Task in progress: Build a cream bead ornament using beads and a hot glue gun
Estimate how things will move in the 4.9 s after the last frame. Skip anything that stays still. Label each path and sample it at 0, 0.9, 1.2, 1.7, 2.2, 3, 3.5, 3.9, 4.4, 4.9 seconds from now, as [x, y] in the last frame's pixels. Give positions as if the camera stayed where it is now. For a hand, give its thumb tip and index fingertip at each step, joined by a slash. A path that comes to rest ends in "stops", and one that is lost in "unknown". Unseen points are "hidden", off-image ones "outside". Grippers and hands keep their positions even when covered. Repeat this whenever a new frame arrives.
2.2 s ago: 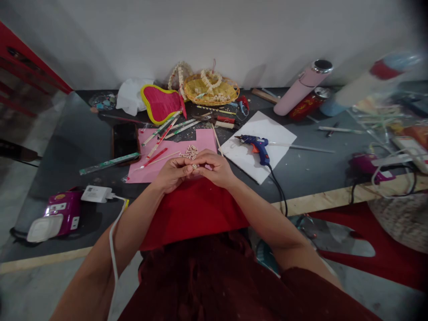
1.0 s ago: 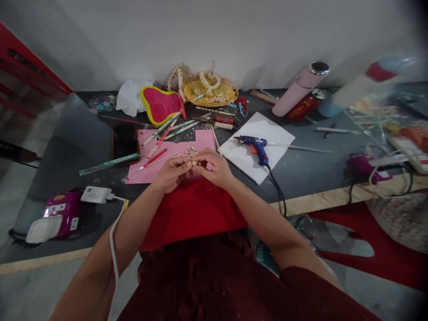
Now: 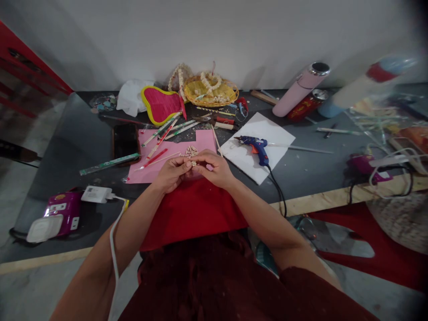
right hand: [194, 168]/[190, 161] [193, 168]/[192, 162] [194, 169]/[191, 163] [194, 168]/[192, 164] [194, 167]/[189, 156] [199, 163]/[196, 164] [211, 151]/[212, 164] [196, 166]/[193, 154] [195, 166]/[190, 160] [195, 166]/[191, 160]

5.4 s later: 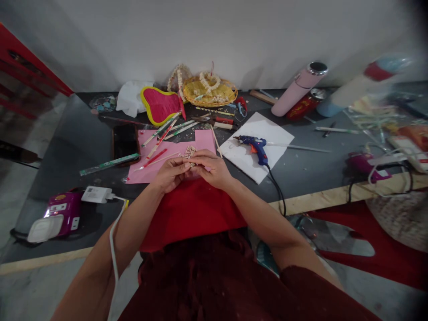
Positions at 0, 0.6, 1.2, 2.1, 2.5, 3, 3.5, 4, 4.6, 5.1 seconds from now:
small cream bead ornament: [192, 164] [191, 160] [190, 161] [195, 162] [192, 161] [185, 162] [194, 159] [192, 163] [182, 155] [185, 157]
left hand: [191, 166]/[194, 163] [191, 163]/[191, 165] [190, 163]/[192, 162] [191, 163]/[193, 164] [191, 162]/[190, 166] [185, 155]/[185, 165] [192, 165]/[194, 159] [191, 165]/[193, 163] [182, 158]/[184, 157] [183, 159]/[185, 157]
right hand: [194, 166]/[186, 162] [195, 165]/[186, 158] [192, 166]/[186, 157] [193, 166]/[189, 159] [195, 164]/[190, 158] [216, 146]/[211, 151] [197, 163]/[193, 157] [196, 165]/[188, 160] [204, 154]/[199, 148] [203, 156]/[202, 157]

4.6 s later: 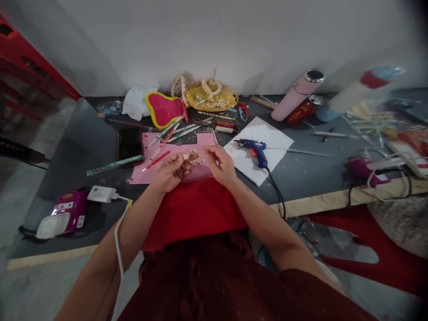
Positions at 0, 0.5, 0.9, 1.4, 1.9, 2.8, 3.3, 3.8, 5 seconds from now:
small cream bead ornament: [185, 157] [187, 158] [191, 164] [197, 171] [194, 165] [194, 167] [194, 166] stops
left hand: [185, 160]/[187, 158] [185, 161]/[188, 159] [188, 166]/[191, 164] [195, 174]/[198, 171] [192, 167]/[194, 167] [193, 167]/[193, 171] [193, 167]/[196, 165] stops
right hand: [206, 156]/[201, 150] [205, 158]/[204, 159] [206, 156]/[201, 152] [203, 157]/[202, 158] [199, 167]/[196, 161] [196, 169]/[191, 166] [196, 170]/[191, 163] stops

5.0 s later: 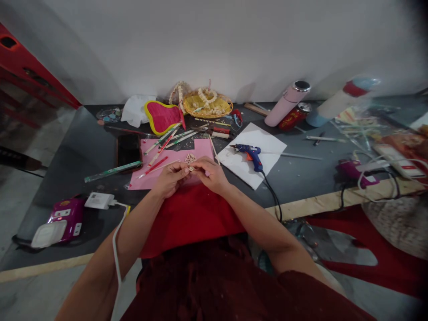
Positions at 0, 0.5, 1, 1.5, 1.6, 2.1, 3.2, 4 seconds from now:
small cream bead ornament: [191, 169] [194, 168] [192, 169] [200, 150] [201, 137] [202, 103] hidden hidden
left hand: [189, 170]/[190, 170] [191, 170]/[192, 168] [191, 171]/[193, 170] [188, 167]/[191, 163] [187, 166]/[190, 163] [184, 165]/[188, 162] [175, 159]/[178, 156] [184, 163]/[185, 156]
right hand: [193, 172]/[189, 166] [194, 172]/[190, 167] [193, 173]/[188, 168] [200, 153]/[198, 148] [201, 138]/[200, 134] [204, 106]/[204, 100] [190, 163]/[200, 169] [196, 164]/[194, 159]

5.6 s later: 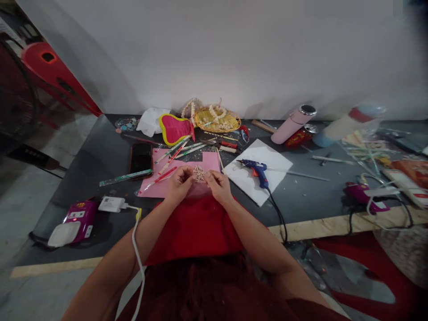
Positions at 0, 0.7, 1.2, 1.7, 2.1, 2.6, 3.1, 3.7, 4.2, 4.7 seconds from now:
left hand: [196, 176]/[194, 170] [115, 144]/[106, 136] [191, 180]/[198, 174] [185, 182]/[195, 178] [186, 181]/[193, 177] [187, 180]/[192, 177] [188, 179]/[192, 176] [187, 178]/[193, 173] [190, 177]/[184, 186] [196, 179]/[197, 180]
right hand: [205, 174]/[209, 185] [207, 172]/[205, 183] [211, 171]/[207, 165] [208, 176]/[200, 172] [210, 172]/[204, 169] [212, 171]/[208, 170] [213, 173]/[210, 173] [209, 173]/[206, 173] [208, 172]/[201, 169] [199, 179]/[193, 177]

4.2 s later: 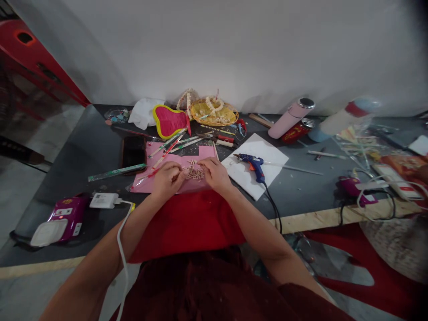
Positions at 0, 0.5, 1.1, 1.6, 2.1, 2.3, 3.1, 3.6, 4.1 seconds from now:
blue hot glue gun: [253, 162] [253, 162] [253, 162] [253, 162] [253, 162] [253, 162] [253, 162] [252, 162] [261, 152]
thin wooden stick: hidden [190, 174] [191, 173] [190, 174] [191, 176] [191, 176] [182, 169] [174, 170] [187, 174]
left hand: [186, 172]/[179, 181] [191, 174]/[193, 174] [191, 173]/[193, 173] [190, 173]/[191, 171] [192, 177]/[194, 176] [192, 177]/[193, 175] [181, 167]/[181, 167] [160, 148]/[162, 150] [183, 175]/[184, 172]
right hand: [204, 167]/[197, 163] [195, 174]/[188, 172] [196, 174]/[186, 169] [199, 177]/[185, 169] [195, 176]/[188, 174] [196, 176]/[188, 173] [257, 162]/[262, 164] [256, 170]/[261, 171] [258, 162]/[259, 162]

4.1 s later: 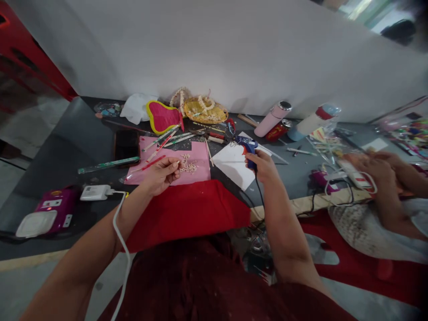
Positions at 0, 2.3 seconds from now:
blue hot glue gun: [248, 146] [201, 159]
right hand: [245, 154]/[246, 155] [203, 166]/[198, 169]

